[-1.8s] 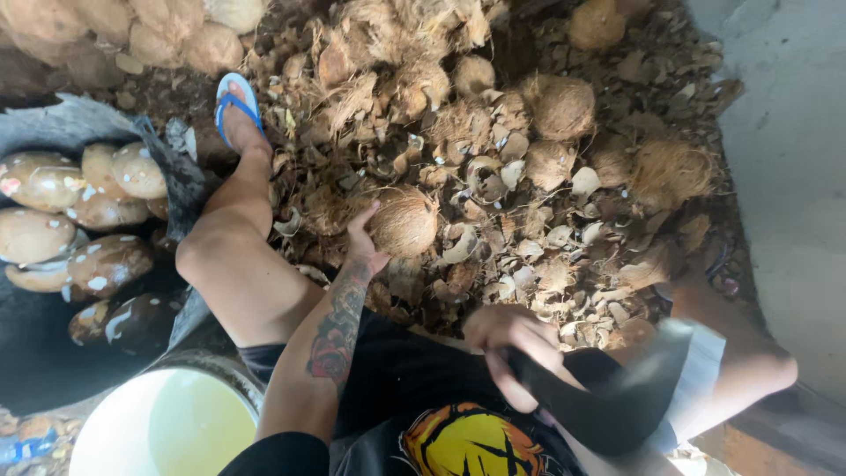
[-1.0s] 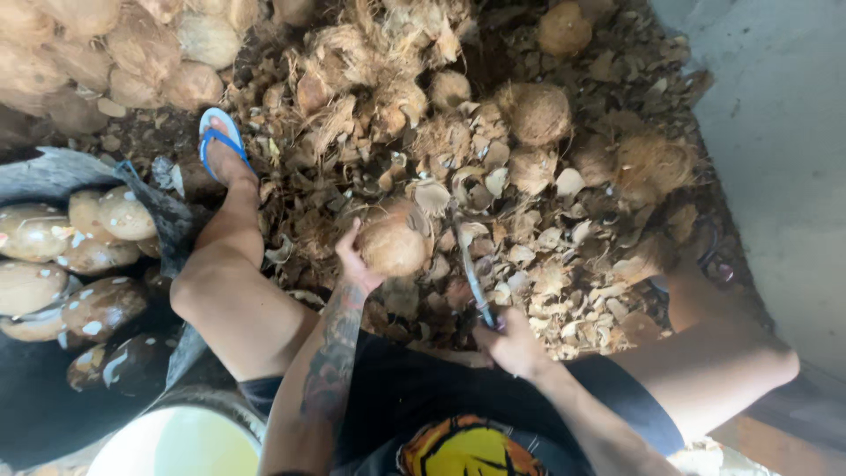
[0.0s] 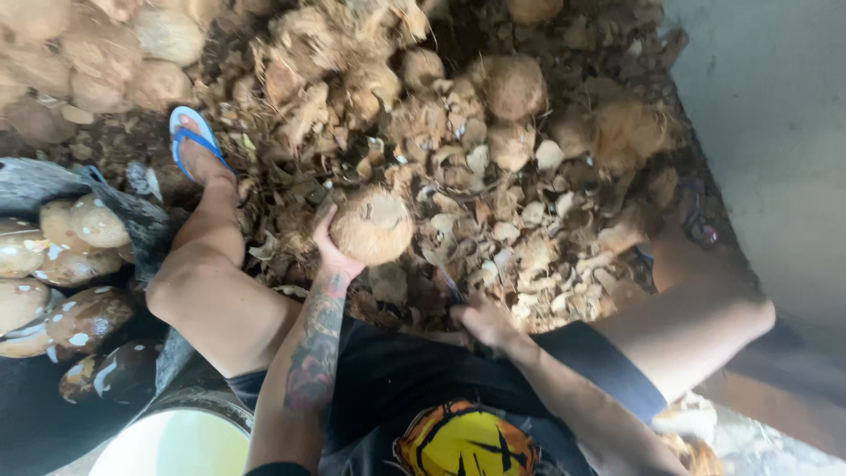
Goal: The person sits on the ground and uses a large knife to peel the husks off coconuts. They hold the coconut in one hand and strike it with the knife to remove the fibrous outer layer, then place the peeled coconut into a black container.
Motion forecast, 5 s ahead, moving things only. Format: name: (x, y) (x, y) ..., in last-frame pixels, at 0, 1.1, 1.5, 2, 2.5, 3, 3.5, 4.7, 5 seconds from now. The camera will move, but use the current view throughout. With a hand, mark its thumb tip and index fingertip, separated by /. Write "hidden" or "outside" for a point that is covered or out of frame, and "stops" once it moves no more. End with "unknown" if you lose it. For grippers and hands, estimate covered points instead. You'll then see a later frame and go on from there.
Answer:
large curved knife: (451, 286) (465, 272) (606, 247) (505, 236) (454, 244) (457, 254) (455, 276) (456, 285) (637, 283)
left hand: (331, 204)/(358, 196) (349, 214)/(364, 208) (343, 207)/(371, 205) (327, 196)/(361, 192) (332, 201)/(364, 201) (311, 199)/(337, 193) (341, 200)/(365, 200) (334, 197)/(357, 190) (345, 203)/(369, 205)
right hand: (456, 321)/(468, 330) (452, 311)/(457, 320) (489, 314)/(491, 325) (482, 293)/(482, 316) (463, 312)/(475, 315) (466, 309)/(475, 327) (447, 316)/(460, 335) (448, 310)/(454, 329) (479, 308)/(473, 309)

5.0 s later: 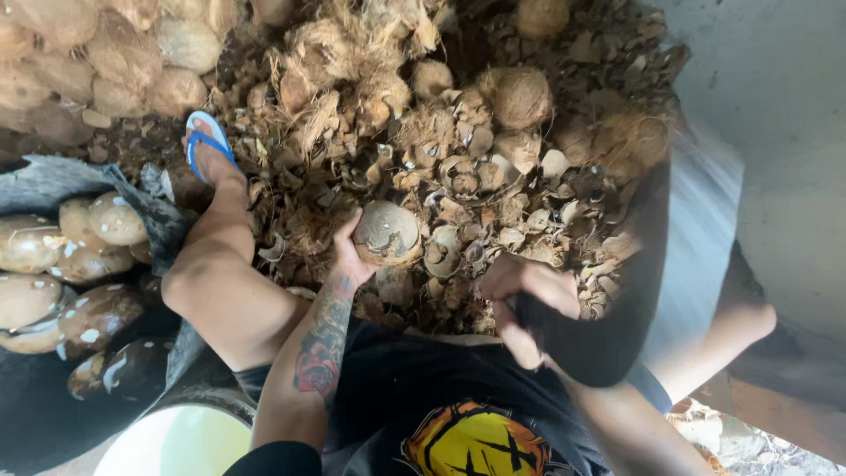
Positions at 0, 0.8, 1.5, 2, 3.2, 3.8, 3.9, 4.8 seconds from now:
large curved knife: (648, 284) (444, 258) (632, 387) (463, 247) (461, 244) (463, 227) (476, 279) hidden
round brown coconut: (387, 234) (392, 229) (389, 234) (407, 212) (389, 229) (375, 228) (355, 214) (32, 206)
left hand: (358, 205)/(380, 208) (367, 206)/(382, 206) (371, 210)/(384, 216) (354, 200)/(385, 186) (361, 207)/(377, 203) (354, 199)/(362, 199) (331, 184)/(340, 183) outside/(34, 208)
right hand: (491, 306)/(485, 307) (458, 314)/(469, 325) (486, 314)/(491, 308) (446, 305)/(454, 299) (470, 292)/(476, 282) (463, 263)/(473, 259) (426, 234)/(428, 228) (68, 187)/(93, 169)

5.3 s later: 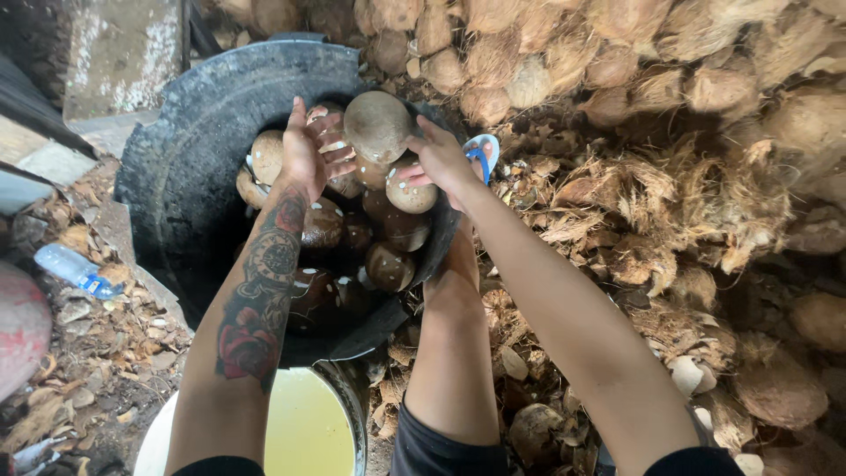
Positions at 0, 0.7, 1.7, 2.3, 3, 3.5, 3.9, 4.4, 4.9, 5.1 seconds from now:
large curved knife: hidden (610, 454) (557, 440) outside outside outside outside outside outside outside
hairy brown coconut: (645, 260) (645, 260) (639, 257) (618, 283) (564, 391) (559, 404) (565, 390) (556, 381) (569, 407) (605, 472)
pale tuft of coconut husk: hidden hidden hidden hidden hidden hidden hidden (596, 379) (614, 415) (639, 451)
left hand: (295, 93)/(337, 111) (561, 180)/(557, 186) (656, 270)/(599, 224) (594, 244)/(605, 257) (560, 358)/(544, 332) (570, 362)/(553, 357) (559, 348)/(544, 354) (541, 334)/(545, 344) (563, 356)/(563, 370) (562, 369)/(565, 384)
right hand: (409, 136)/(421, 118) (691, 437)/(671, 426) outside outside outside outside outside (586, 473)/(591, 475) outside/(677, 451) outside

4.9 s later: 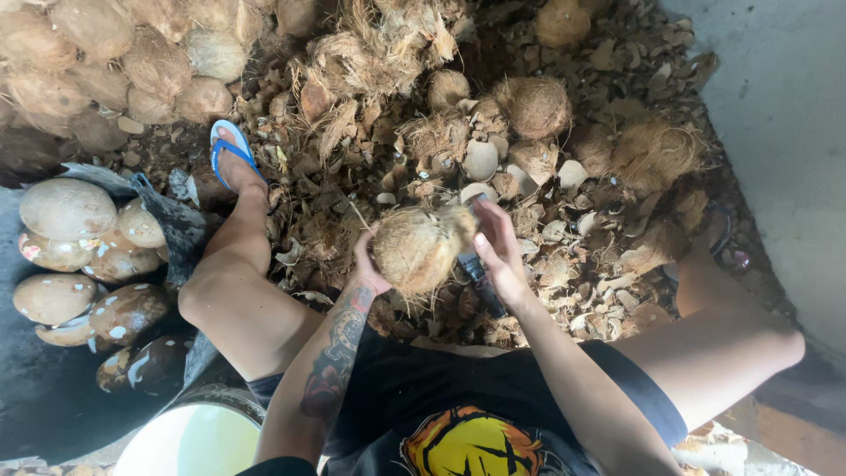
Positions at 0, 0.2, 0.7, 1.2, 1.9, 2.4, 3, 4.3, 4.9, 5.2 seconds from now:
large curved knife: (472, 262) (472, 262) (472, 262) (472, 262) (472, 262) (472, 262) (472, 262) (466, 248) (509, 250) (572, 352)
hairy brown coconut: (414, 250) (435, 270) (452, 280) (438, 251) (469, 247) (395, 235) (418, 235) (412, 248) stops
pale tuft of coconut husk: (456, 225) (458, 235) (439, 148) hidden hidden (444, 157) (338, 69) (327, 110) stops
left hand: (378, 223)/(409, 228) (393, 231)/(420, 236) (418, 255)/(422, 247) (412, 228)/(420, 224) (427, 223)/(410, 181) (363, 221)/(385, 218) (383, 218)/(407, 221) (369, 228)/(399, 224) (370, 229)/(389, 224) (373, 230)/(395, 232)
right hand: (475, 226)/(468, 212) (489, 191)/(465, 228) (527, 117)/(487, 152) (552, 138)/(548, 140) (486, 228)/(467, 227) (469, 136)/(463, 139) (362, 73)/(367, 84) (478, 295)/(493, 272) (484, 310)/(489, 312) (479, 358)/(483, 358)

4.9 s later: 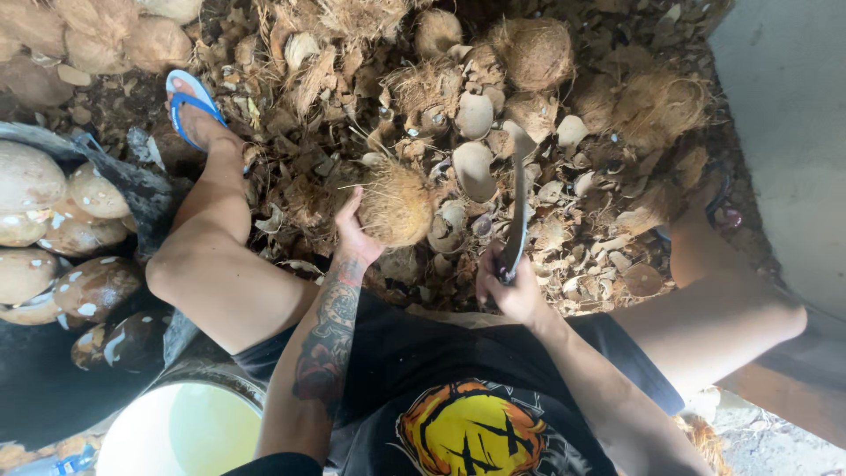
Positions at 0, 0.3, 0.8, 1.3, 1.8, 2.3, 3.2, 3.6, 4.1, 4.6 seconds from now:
large curved knife: (518, 218) (600, 338) (525, 308) (465, 271) (451, 260) (471, 262) (449, 250) (445, 258) (461, 257) (447, 245)
left hand: (358, 189)/(379, 184) (362, 190)/(385, 192) (372, 184)/(383, 182) (370, 189)/(387, 188) (371, 198)/(385, 194) (367, 196)/(382, 191) (372, 200)/(386, 197) (370, 200)/(384, 196) (374, 187)/(398, 185) (372, 188)/(393, 188)
right hand: (481, 277)/(485, 279) (476, 329)/(481, 328) (471, 318)/(475, 328) (471, 316)/(475, 319) (467, 321)/(470, 322) (472, 316)/(477, 325) (461, 311)/(470, 310) (459, 314)/(472, 316) (456, 337)/(462, 335) (464, 300)/(473, 305)

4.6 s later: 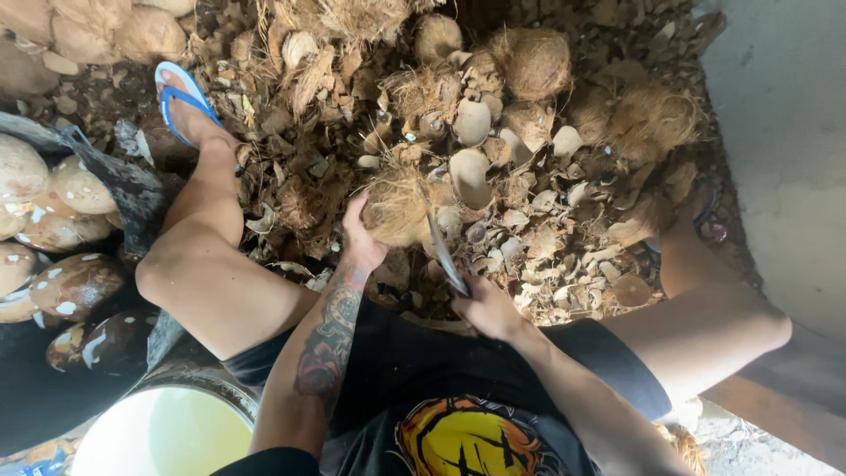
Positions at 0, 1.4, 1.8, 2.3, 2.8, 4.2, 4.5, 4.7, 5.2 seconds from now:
large curved knife: (443, 251) (481, 236) (450, 250) (502, 304) (639, 390) (629, 208) (465, 257) (478, 250) (451, 248)
left hand: (368, 192)/(388, 192) (352, 199)/(386, 194) (350, 186)/(374, 183) (353, 193)/(382, 193) (358, 194)/(382, 201) (357, 201)/(385, 189) (350, 188)/(360, 178) (345, 183)/(364, 176) (365, 202)/(378, 193)
right hand: (458, 305)/(468, 311) (479, 302)/(479, 310) (459, 297)/(466, 303) (463, 305)/(467, 312) (496, 318)/(497, 321) (512, 301)/(530, 290) (460, 288)/(469, 308) (468, 287)/(470, 313) (451, 307)/(459, 324)

